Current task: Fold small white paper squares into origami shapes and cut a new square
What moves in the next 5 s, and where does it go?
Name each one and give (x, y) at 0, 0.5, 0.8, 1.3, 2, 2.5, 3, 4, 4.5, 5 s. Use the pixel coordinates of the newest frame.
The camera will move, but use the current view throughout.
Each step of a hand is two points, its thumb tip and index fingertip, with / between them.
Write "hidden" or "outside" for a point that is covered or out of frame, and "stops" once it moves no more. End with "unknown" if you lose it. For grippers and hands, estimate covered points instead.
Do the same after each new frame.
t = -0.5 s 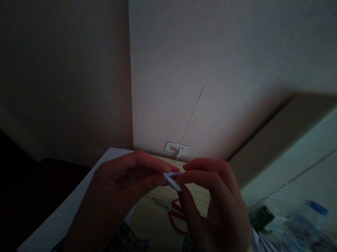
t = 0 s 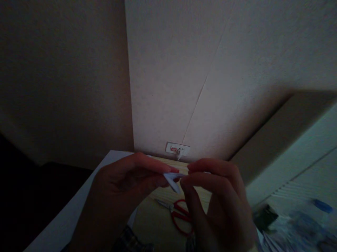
small folded white paper: (173, 180) (178, 180) (176, 178) (177, 176) (180, 178) (175, 179) (176, 172) (180, 180) (176, 178) (177, 179)
left hand: (171, 175)/(170, 174) (178, 172)/(176, 172) (179, 170)/(175, 169) (173, 173)/(172, 173) (176, 173)/(179, 176) (181, 179)/(181, 176) (179, 175)/(182, 167) (174, 171)/(176, 174) (169, 172)/(175, 171) (174, 175)/(179, 176)
right hand: (189, 182)/(182, 186) (180, 183)/(179, 181) (178, 181)/(179, 180) (183, 179)/(179, 182) (186, 180)/(180, 182) (184, 176)/(180, 180) (190, 174)/(186, 176) (191, 180)/(180, 179) (196, 180)/(184, 181) (183, 171)/(183, 179)

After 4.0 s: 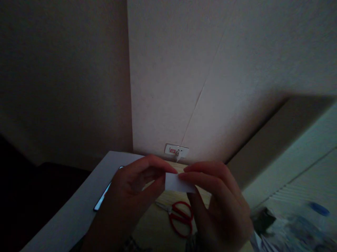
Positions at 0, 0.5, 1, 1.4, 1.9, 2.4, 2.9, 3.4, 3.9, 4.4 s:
small folded white paper: (178, 183) (175, 180) (175, 182) (176, 180) (179, 180) (188, 182) (186, 183) (185, 187) (184, 188) (185, 191)
left hand: (172, 173)/(174, 177) (168, 175)/(173, 174) (173, 178)/(178, 179) (170, 177)/(176, 181) (167, 172)/(170, 174) (178, 173)/(181, 178) (175, 172)/(175, 178) (179, 177)/(179, 181) (176, 176)/(179, 182) (178, 181)/(179, 185)
right hand: (189, 182)/(178, 181) (194, 182)/(182, 183) (182, 174)/(181, 181) (180, 174)/(181, 182) (180, 180)/(181, 180) (187, 175)/(189, 180) (186, 178)/(185, 183) (185, 181)/(184, 185) (184, 181)/(184, 187) (186, 187)/(183, 189)

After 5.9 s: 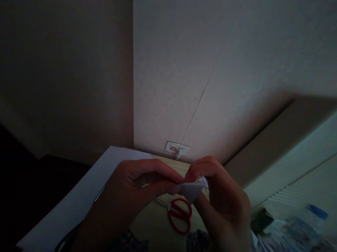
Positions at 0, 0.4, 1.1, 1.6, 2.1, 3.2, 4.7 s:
small folded white paper: (190, 190) (190, 192) (190, 192) (190, 188) (185, 185) (179, 173) (176, 177)
left hand: (182, 186)/(186, 182) (183, 185)/(185, 182) (179, 178)/(184, 188) (183, 178)/(186, 183) (181, 177)/(181, 182) (183, 169)/(179, 169) (172, 170)/(176, 177)
right hand: (189, 183)/(189, 188) (189, 186)/(189, 191) (187, 186)/(186, 192) (191, 182)/(191, 186) (190, 178)/(187, 185) (196, 176)/(180, 176) (184, 174)/(178, 177)

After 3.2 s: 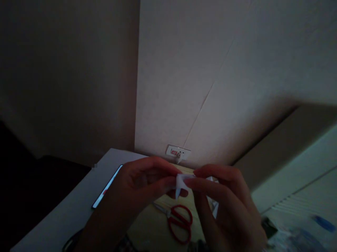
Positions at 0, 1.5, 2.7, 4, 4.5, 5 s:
left hand: (186, 179)/(181, 179) (174, 178)/(178, 186) (176, 182)/(181, 183) (178, 183)/(181, 186) (175, 183)/(180, 187) (177, 180)/(181, 185)
right hand: (199, 186)/(183, 186) (186, 183)/(180, 187) (189, 181)/(190, 191) (184, 180)/(187, 189) (184, 178)/(186, 187) (183, 180)/(181, 191)

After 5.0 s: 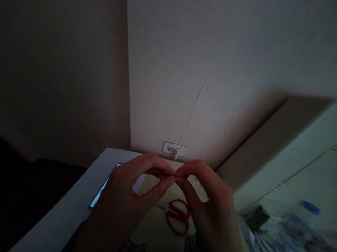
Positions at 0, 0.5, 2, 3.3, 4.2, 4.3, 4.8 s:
small folded white paper: (176, 176) (176, 175) (181, 172) (181, 176) (182, 183) (183, 184) (185, 182)
left hand: (173, 173)/(176, 177) (170, 170)/(170, 171) (177, 173)/(178, 169) (182, 184)/(183, 170) (173, 181)/(185, 175) (175, 181)/(185, 174) (179, 181)/(184, 173)
right hand: (178, 173)/(176, 183) (173, 172)/(175, 182) (190, 168)/(194, 187) (181, 177)/(182, 177) (182, 187)/(181, 179) (183, 185)/(183, 178) (182, 181)/(184, 181)

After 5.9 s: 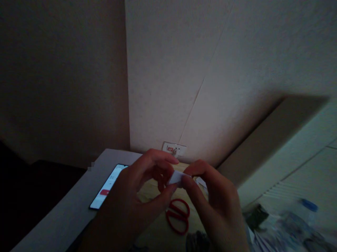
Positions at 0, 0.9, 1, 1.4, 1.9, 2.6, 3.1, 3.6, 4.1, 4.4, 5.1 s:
small folded white paper: (177, 178) (179, 173) (179, 172) (175, 175) (177, 176) (179, 180) (179, 181) (177, 185) (177, 186) (177, 175) (174, 174)
left hand: (174, 181)/(175, 169) (178, 182)/(178, 163) (176, 178)/(177, 164) (167, 170)/(173, 176) (170, 174)/(169, 177) (171, 174)/(170, 182) (173, 172)/(172, 183) (173, 175)/(171, 184) (174, 173)/(172, 167) (177, 176)/(178, 162) (167, 169)/(173, 166)
right hand: (181, 176)/(180, 186) (185, 170)/(188, 188) (184, 171)/(186, 187) (173, 178)/(174, 187) (178, 175)/(185, 192) (180, 174)/(182, 186) (178, 176)/(189, 193) (180, 176)/(188, 197) (182, 175)/(187, 192) (188, 173)/(190, 191) (178, 177)/(179, 192)

